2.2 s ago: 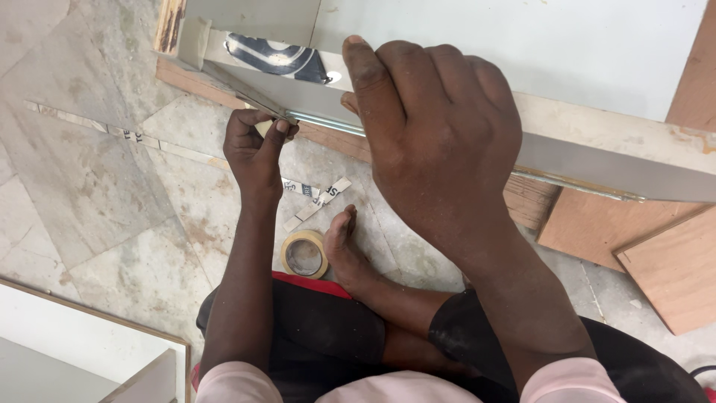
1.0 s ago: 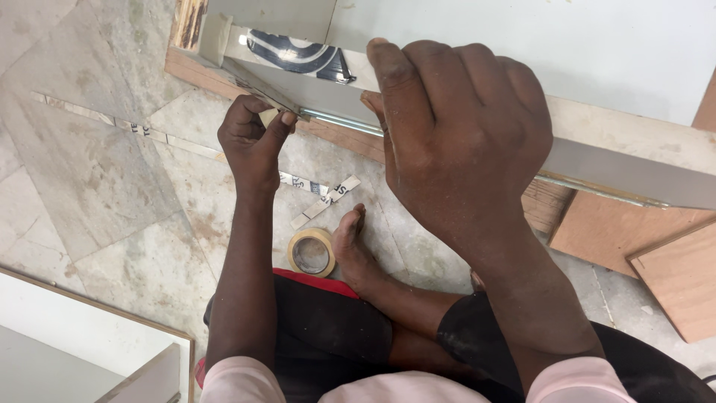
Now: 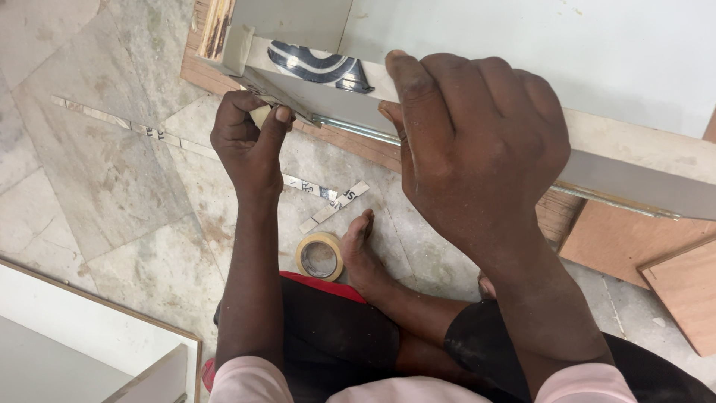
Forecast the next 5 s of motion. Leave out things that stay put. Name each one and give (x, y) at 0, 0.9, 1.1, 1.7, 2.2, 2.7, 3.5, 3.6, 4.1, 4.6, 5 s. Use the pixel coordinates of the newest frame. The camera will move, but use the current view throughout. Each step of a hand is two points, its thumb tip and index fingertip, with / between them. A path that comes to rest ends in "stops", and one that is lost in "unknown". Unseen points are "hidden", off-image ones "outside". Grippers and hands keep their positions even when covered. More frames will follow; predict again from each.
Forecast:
grey and white plywood drawer box: (575, 134) (403, 148) (409, 130) (405, 129) (404, 138) stops
cream masking tape roll: hidden (268, 89) (268, 89) (268, 89) (249, 137) (268, 182) (289, 134) (282, 132) (246, 124) (246, 116) (246, 109)
small cream block: (261, 115) (278, 127) (289, 126) (296, 122) hidden hidden hidden hidden hidden hidden hidden
left hand: (285, 108)/(266, 106) (299, 116)/(287, 109) (311, 121)/(294, 104) (314, 121)/(299, 105) (258, 160)/(173, 113) (295, 214)/(213, 171) (295, 147)/(293, 140) (279, 125)/(284, 125) (267, 115)/(251, 115) (267, 111)/(255, 108) (269, 105)/(255, 102)
right hand: (384, 100)/(406, 62) (411, 138)/(406, 122) (433, 124)/(421, 108) (424, 125)/(423, 110) (367, 191)/(344, 188) (284, 210)/(284, 193) (322, 144)/(331, 150) (325, 132)/(335, 138) (340, 115)/(352, 112) (344, 110)/(360, 107) (349, 108)/(362, 109)

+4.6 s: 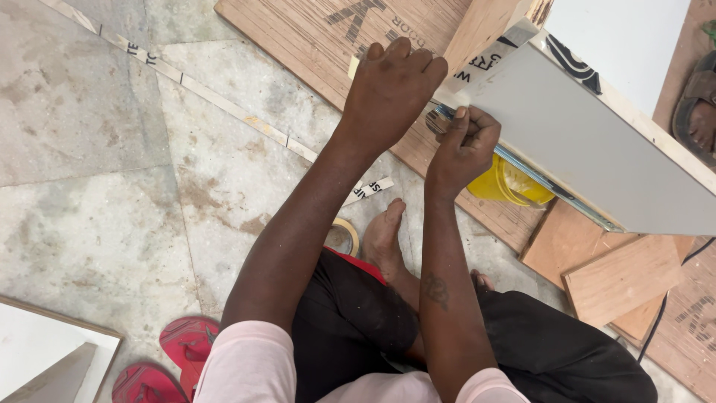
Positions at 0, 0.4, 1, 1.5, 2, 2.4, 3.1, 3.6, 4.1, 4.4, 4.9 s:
left hand: (425, 81)/(427, 74) (426, 78)/(426, 70) (427, 77)/(428, 71) (427, 81)/(431, 72) (431, 89)/(437, 73) (433, 87)/(437, 74) (431, 84)/(443, 67) (430, 82)/(439, 76) (419, 95)/(426, 88) (412, 85)/(422, 80) (414, 77)/(419, 73)
right hand: (462, 110)/(465, 113) (463, 109)/(466, 115) (466, 108)/(469, 116) (459, 102)/(464, 118) (454, 98)/(461, 120) (456, 97)/(463, 102) (460, 95)/(477, 98) (443, 125)/(456, 112) (449, 111)/(451, 106) (449, 108)/(452, 108) (453, 107)/(482, 102)

